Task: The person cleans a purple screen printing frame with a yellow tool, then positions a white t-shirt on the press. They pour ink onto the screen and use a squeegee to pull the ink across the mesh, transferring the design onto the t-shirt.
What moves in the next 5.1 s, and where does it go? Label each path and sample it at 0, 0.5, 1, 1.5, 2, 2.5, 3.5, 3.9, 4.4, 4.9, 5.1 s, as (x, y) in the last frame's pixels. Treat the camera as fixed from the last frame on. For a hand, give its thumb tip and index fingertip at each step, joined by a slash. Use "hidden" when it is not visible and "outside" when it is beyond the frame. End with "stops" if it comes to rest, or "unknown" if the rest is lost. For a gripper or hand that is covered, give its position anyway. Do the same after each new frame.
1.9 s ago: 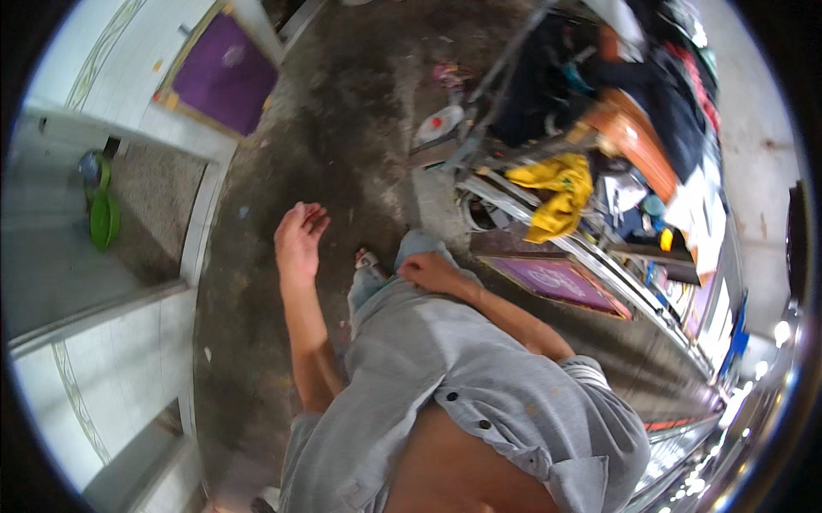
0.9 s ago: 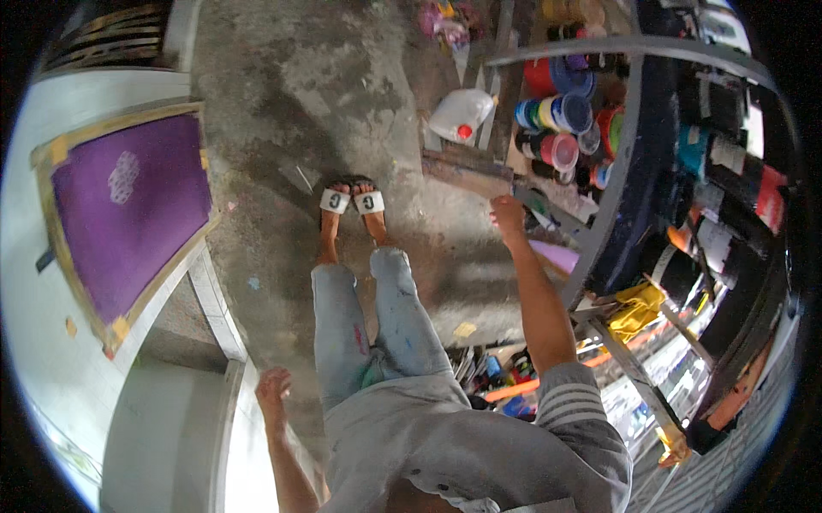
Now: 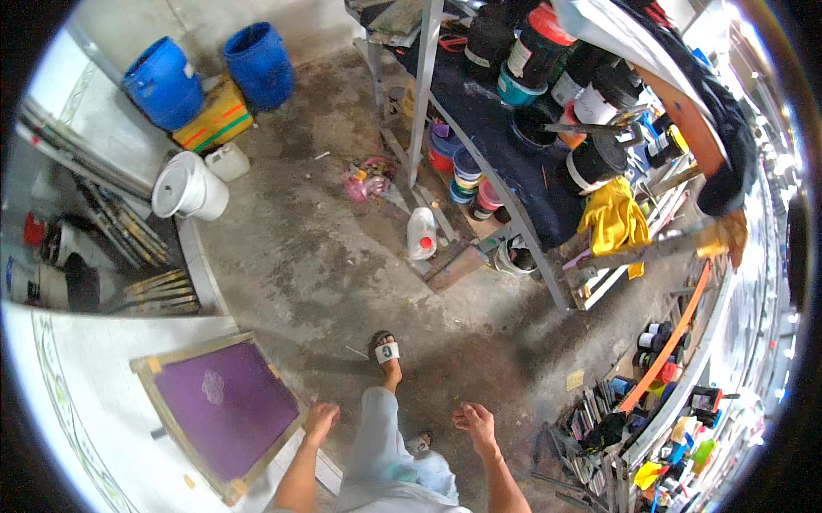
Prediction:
wooden squeegee with green blade: (399, 17) (399, 17) (399, 17) (395, 13) (376, 7) (207, 115) (738, 337) (761, 238) (743, 180) (700, 130) (695, 129)
left hand: (338, 409)/(339, 411) (415, 426)/(408, 413) (298, 328)/(297, 328) (262, 350)/(264, 352) (234, 306)/(235, 308) (220, 150)/(240, 144) (705, 342)/(705, 333) (739, 243)/(734, 239) (725, 166)/(720, 171) (683, 127)/(679, 127) (679, 128)/(674, 129)
right hand: (468, 408)/(461, 410) (486, 489)/(483, 494) (456, 288)/(457, 293) (394, 45)/(414, 51) (391, 35)/(393, 47) (278, 239)/(274, 277) (689, 363)/(697, 353) (671, 330)/(660, 333) (701, 272)/(695, 276) (709, 144)/(707, 145) (697, 128)/(697, 127)

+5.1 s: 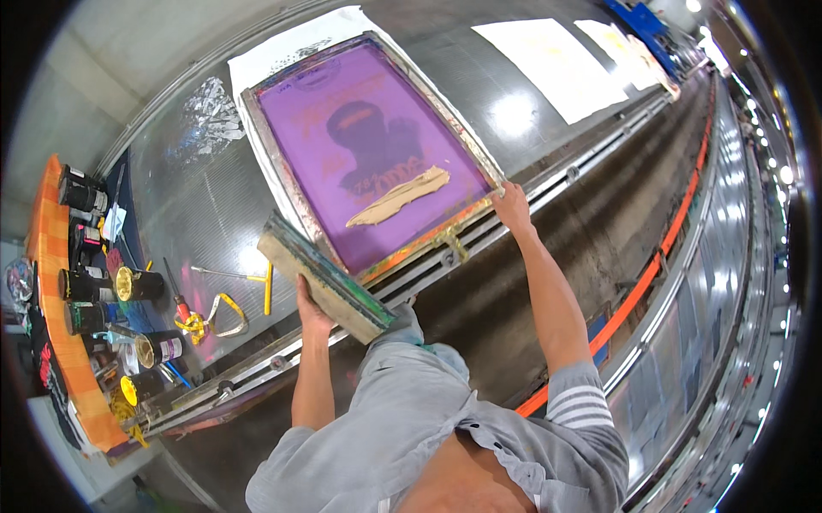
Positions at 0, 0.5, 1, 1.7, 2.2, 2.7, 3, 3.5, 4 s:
wooden squeegee with green blade: (325, 278) (286, 287) (451, 177) (632, 86) (626, 84) (586, 43) (576, 71) (586, 93) (594, 96)
purple printing screen with beige ink: (366, 151) (361, 149) (448, 84) (665, 61) (675, 62) (631, 47) (592, 51) (575, 66) (594, 70)
left hand: (297, 276)/(316, 262) (257, 283)/(256, 276) (436, 176)/(433, 164) (630, 80)/(625, 85) (622, 76)/(618, 82) (584, 30)/(578, 32) (573, 60)/(566, 59) (587, 82)/(576, 87) (592, 85)/(583, 92)
right hand: (492, 194)/(503, 185) (470, 165)/(476, 161) (560, 85)/(553, 94) (710, 116)/(709, 120) (712, 135)/(715, 137) (668, 51)/(670, 51) (621, 46)/(623, 46) (601, 69)/(601, 69) (616, 68)/(616, 68)

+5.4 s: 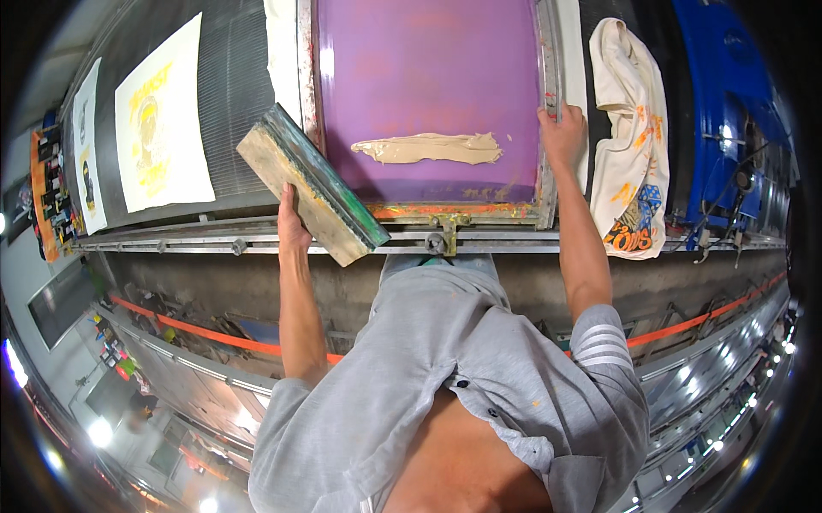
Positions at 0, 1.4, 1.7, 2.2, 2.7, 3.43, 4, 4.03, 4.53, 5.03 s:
wooden squeegee with green blade: hidden (435, 186) (443, 169) (453, 60) outside (441, 133) outside outside (439, 167) (438, 171)
purple printing screen with beige ink: (430, 103) (430, 95) (427, 89) (431, 81) stops
right hand: (543, 110)/(561, 104) (547, 100)/(556, 100) (547, 99)/(556, 98) (506, 60)/(505, 58) (498, 4)/outside (508, 139)/(498, 126) (495, 3)/outside (496, 6)/outside (498, 177)/(488, 156) (533, 133)/(558, 122)

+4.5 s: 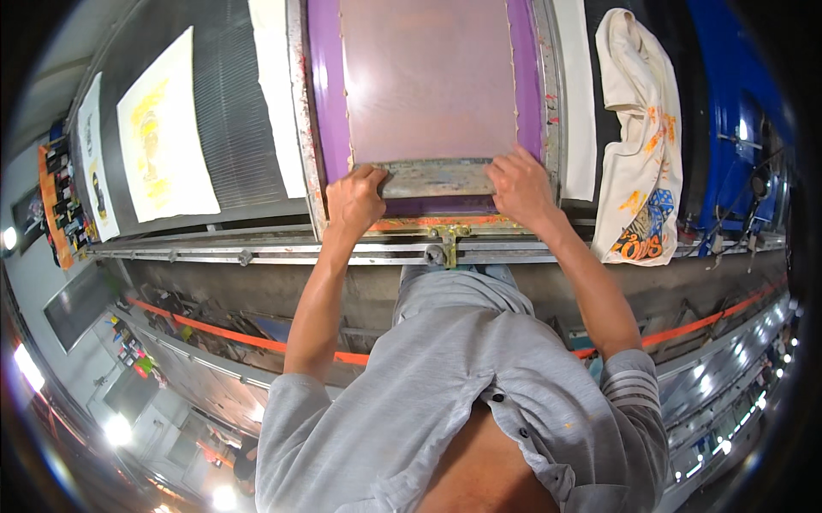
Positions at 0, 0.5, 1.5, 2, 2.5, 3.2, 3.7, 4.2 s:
wooden squeegee with green blade: (437, 177) (436, 181) (429, 84) (425, 197) (274, 201) (250, 202) (244, 209) (236, 218)
purple printing screen with beige ink: (426, 96) (429, 82) (433, 85) (429, 72) (291, 82) (270, 100) (257, 101) (245, 105)
left hand: (376, 178)/(385, 170) (429, 181)/(435, 176) (416, 87)/(428, 76) (433, 218)/(427, 184) (256, 218)/(260, 197) (228, 217)/(239, 198) (218, 220)/(232, 201) (226, 229)/(235, 208)
right hand: (499, 185)/(489, 164) (537, 136)/(564, 122) (556, 148)/(573, 131) (569, 112)/(569, 122) (369, 115)/(391, 119) (325, 156)/(355, 134) (479, 212)/(486, 208) (511, 228)/(519, 224)

